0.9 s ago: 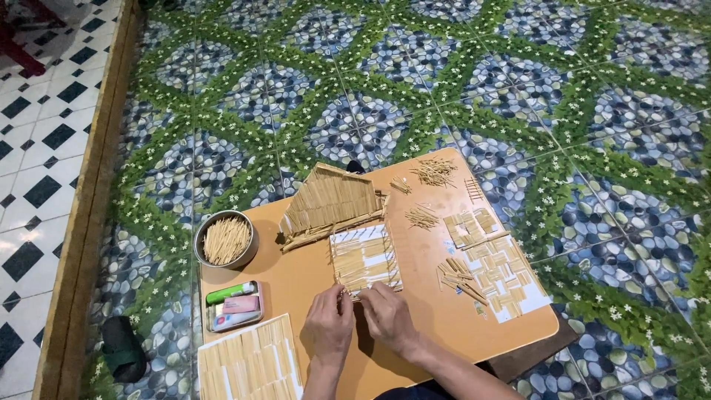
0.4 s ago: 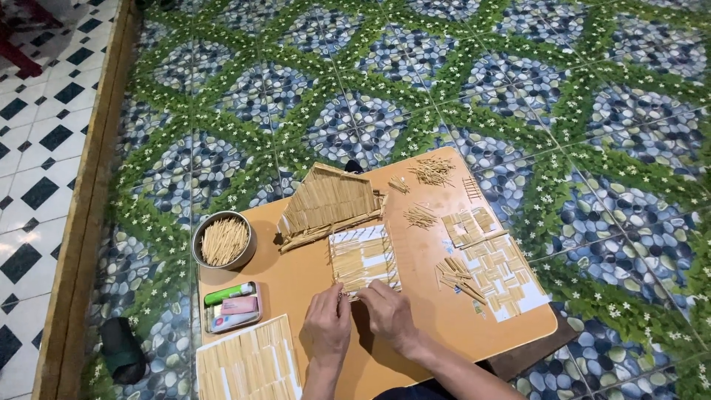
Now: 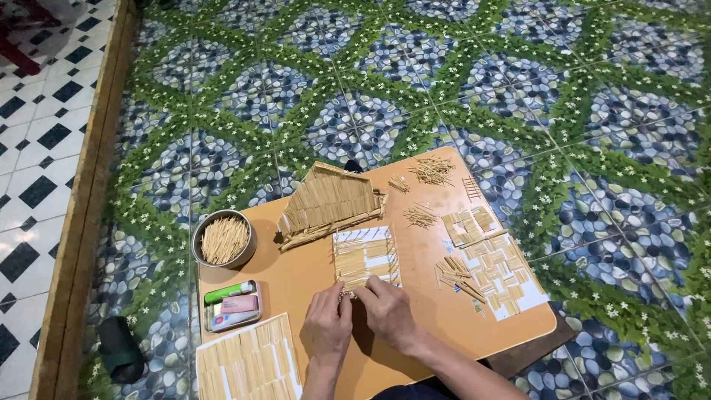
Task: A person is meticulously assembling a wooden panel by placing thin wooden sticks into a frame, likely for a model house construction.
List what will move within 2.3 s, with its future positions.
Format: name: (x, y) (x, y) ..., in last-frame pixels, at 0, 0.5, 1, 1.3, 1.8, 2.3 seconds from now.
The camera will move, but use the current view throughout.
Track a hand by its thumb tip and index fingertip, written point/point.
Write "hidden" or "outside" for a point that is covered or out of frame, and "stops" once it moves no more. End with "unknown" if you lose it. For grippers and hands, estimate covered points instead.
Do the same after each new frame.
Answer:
right hand: (363, 294)/(359, 292) (361, 296)/(361, 298) (369, 301)/(364, 299) (364, 302)/(364, 307) (364, 307)/(361, 306) (362, 301)/(360, 302)

